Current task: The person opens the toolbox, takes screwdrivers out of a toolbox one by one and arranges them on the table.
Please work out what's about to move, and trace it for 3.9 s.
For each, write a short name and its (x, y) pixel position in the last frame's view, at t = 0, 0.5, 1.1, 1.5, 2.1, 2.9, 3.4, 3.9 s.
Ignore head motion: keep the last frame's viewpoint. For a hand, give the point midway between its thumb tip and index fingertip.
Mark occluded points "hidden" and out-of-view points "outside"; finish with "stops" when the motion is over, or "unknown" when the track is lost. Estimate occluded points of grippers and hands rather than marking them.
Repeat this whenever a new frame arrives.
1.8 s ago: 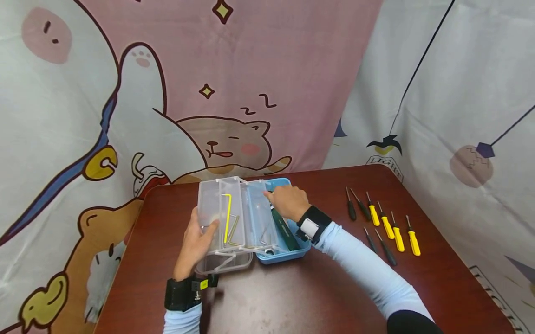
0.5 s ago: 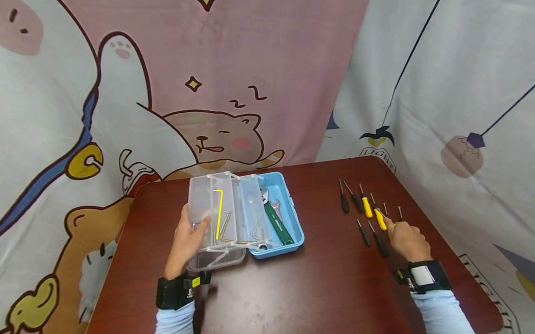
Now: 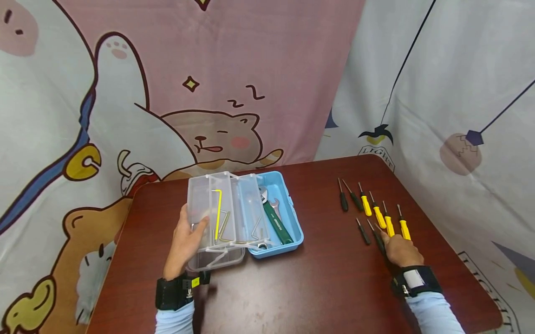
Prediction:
blue toolbox with clear lid: (244, 218) (244, 219) (244, 218) (244, 219) (243, 219) (243, 213) (259, 206) (268, 203)
left hand: (194, 209) (194, 210) (194, 210) (191, 212) (183, 230) (179, 222) (223, 208) (268, 221)
right hand: (390, 243) (391, 246) (384, 237) (337, 224) (294, 216) (293, 218) (300, 213) (300, 213)

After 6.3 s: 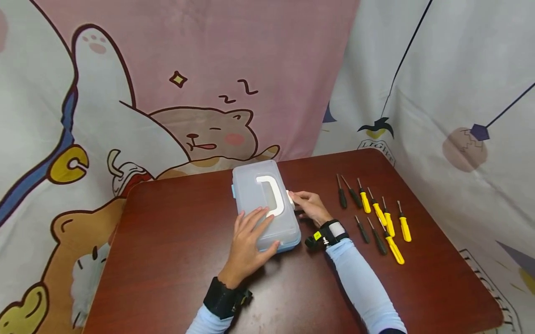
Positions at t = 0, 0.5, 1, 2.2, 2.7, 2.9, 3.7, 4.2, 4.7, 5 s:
left hand: (275, 231) (275, 232) (275, 231) (288, 229) (293, 222) (293, 224) (293, 234) (277, 231) (240, 213) (245, 212)
right hand: (288, 196) (288, 202) (285, 196) (261, 169) (263, 167) (266, 168) (291, 172) (306, 184) (300, 202) (293, 197)

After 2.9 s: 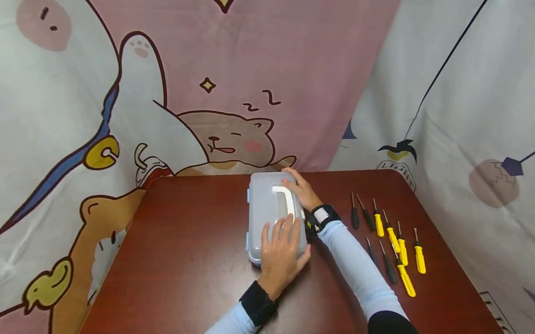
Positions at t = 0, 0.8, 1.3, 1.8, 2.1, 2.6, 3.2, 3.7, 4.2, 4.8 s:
blue toolbox with clear lid: (277, 219) (281, 219) (284, 214) (278, 220) (277, 221) (276, 229) (276, 229) (276, 229) (277, 218) (276, 197)
left hand: (304, 234) (303, 245) (286, 240) (252, 216) (257, 217) (254, 227) (255, 226) (255, 227) (257, 216) (258, 193)
right hand: (282, 176) (306, 183) (320, 196) (313, 213) (305, 208) (305, 218) (306, 220) (306, 220) (306, 208) (303, 186)

